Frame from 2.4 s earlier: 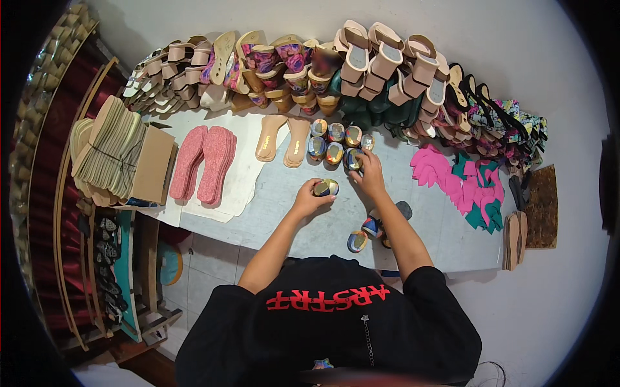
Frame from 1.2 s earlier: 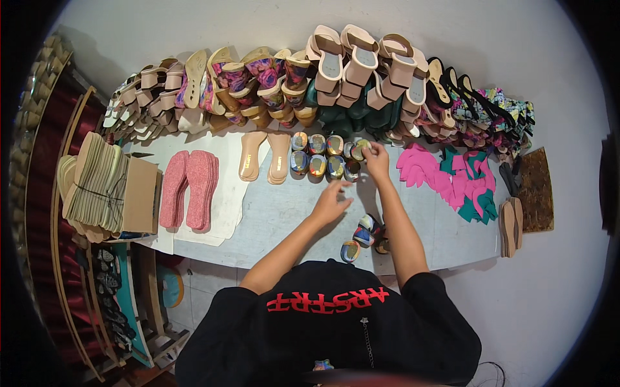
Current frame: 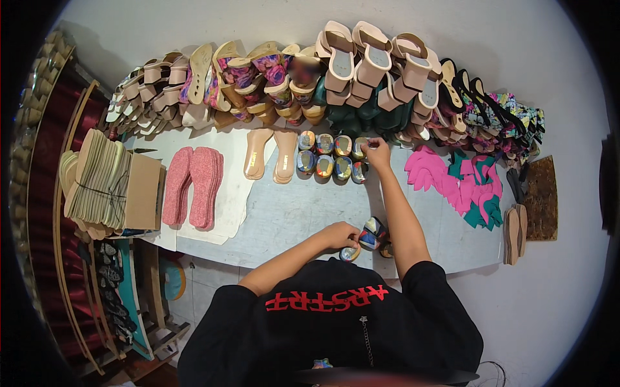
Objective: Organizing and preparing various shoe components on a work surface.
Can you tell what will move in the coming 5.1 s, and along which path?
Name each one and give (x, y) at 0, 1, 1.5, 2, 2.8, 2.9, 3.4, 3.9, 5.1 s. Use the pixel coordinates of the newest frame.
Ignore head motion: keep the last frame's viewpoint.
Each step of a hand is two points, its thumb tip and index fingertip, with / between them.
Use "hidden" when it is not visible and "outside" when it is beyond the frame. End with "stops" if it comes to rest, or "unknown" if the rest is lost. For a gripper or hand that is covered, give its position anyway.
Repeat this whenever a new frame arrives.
multicolored block heel: (350, 252) (356, 205) (370, 178) (361, 169) stops
multicolored block heel: (399, 219) (399, 219) hidden hidden (397, 216) (396, 216) (390, 197) (391, 169) (372, 154)
multicolored block heel: (373, 226) (373, 226) (373, 226) (373, 226) (380, 231) (378, 229) (372, 222) (372, 221) (365, 195)
left hand: (355, 248)/(353, 242) (350, 190)/(350, 190) (350, 193)/(351, 188) (354, 201)/(355, 197) (365, 245)/(381, 220) (362, 242)/(378, 218) (374, 221)/(373, 194) (369, 215)/(368, 201) (366, 206)/(354, 194)
right hand: (360, 146)/(369, 142) (352, 207)/(357, 193) (368, 180)/(378, 165) (359, 170)/(364, 160) (386, 219)/(400, 208) (383, 220)/(400, 208) (399, 186)/(388, 190) (390, 169)/(397, 164) (371, 160)/(371, 140)

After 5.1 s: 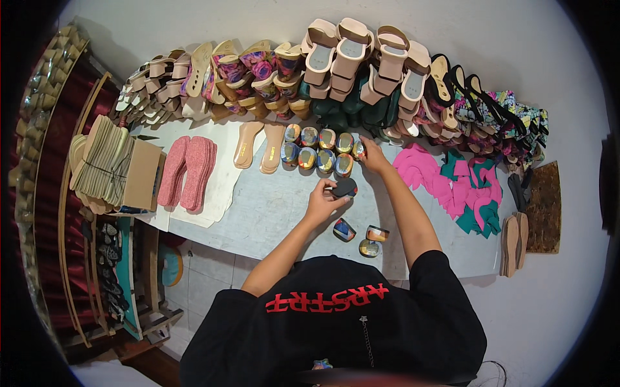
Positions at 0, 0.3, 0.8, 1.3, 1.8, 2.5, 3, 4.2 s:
multicolored block heel: (344, 188) (350, 182) (357, 190) (367, 172) (361, 169) stops
multicolored block heel: (344, 230) (344, 230) (344, 230) (344, 230) (345, 231) (357, 196) (366, 184) (362, 146)
left hand: (347, 200)/(336, 188) (342, 185)/(343, 179) (343, 177)/(358, 194) (350, 195)/(350, 193) (335, 247)/(352, 224) (353, 195)/(352, 188) (362, 177)/(353, 165) (353, 195)/(352, 161)
right hand: (361, 156)/(361, 136) (365, 154)/(370, 142) (357, 204)/(357, 174) (358, 183)/(371, 162) (359, 183)/(366, 158) (358, 204)/(362, 186) (366, 201)/(368, 168) (364, 162)/(376, 144)

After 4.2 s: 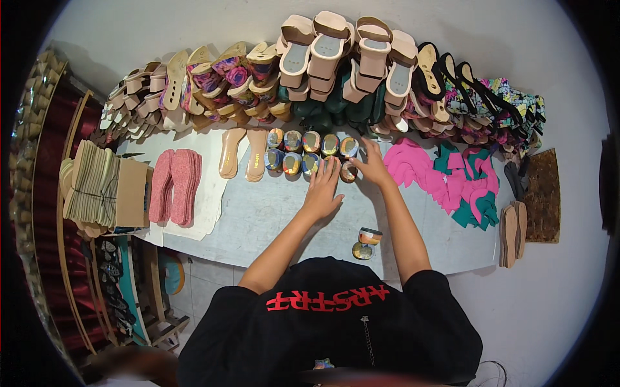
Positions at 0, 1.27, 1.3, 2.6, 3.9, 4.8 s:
multicolored block heel: (370, 236) (382, 211) (380, 211) (353, 170) stops
multicolored block heel: (362, 252) (356, 218) (353, 214) (256, 142) (274, 135) (274, 135)
left hand: (342, 198)/(339, 163) (357, 228)/(357, 206) (355, 224)/(352, 203) (270, 155)/(257, 128) (286, 154)/(267, 135) (357, 218)/(358, 216)
right hand: (352, 161)/(364, 142) (387, 205)/(385, 194) (385, 205)/(385, 193) (353, 180)/(364, 157) (349, 198)/(369, 179) (391, 238)/(404, 226)

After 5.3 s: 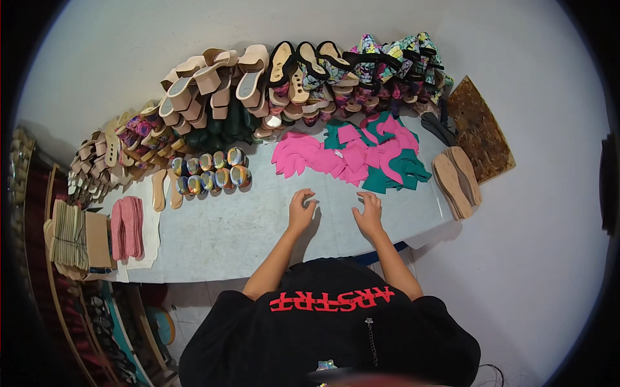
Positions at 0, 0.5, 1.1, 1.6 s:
left hand: (313, 201)/(312, 195) (312, 203)/(308, 191) (292, 177)/(281, 164) (290, 175)/(278, 163)
right hand: (354, 210)/(359, 195) (351, 198)/(355, 184) (315, 174)/(316, 155) (341, 173)/(342, 159)

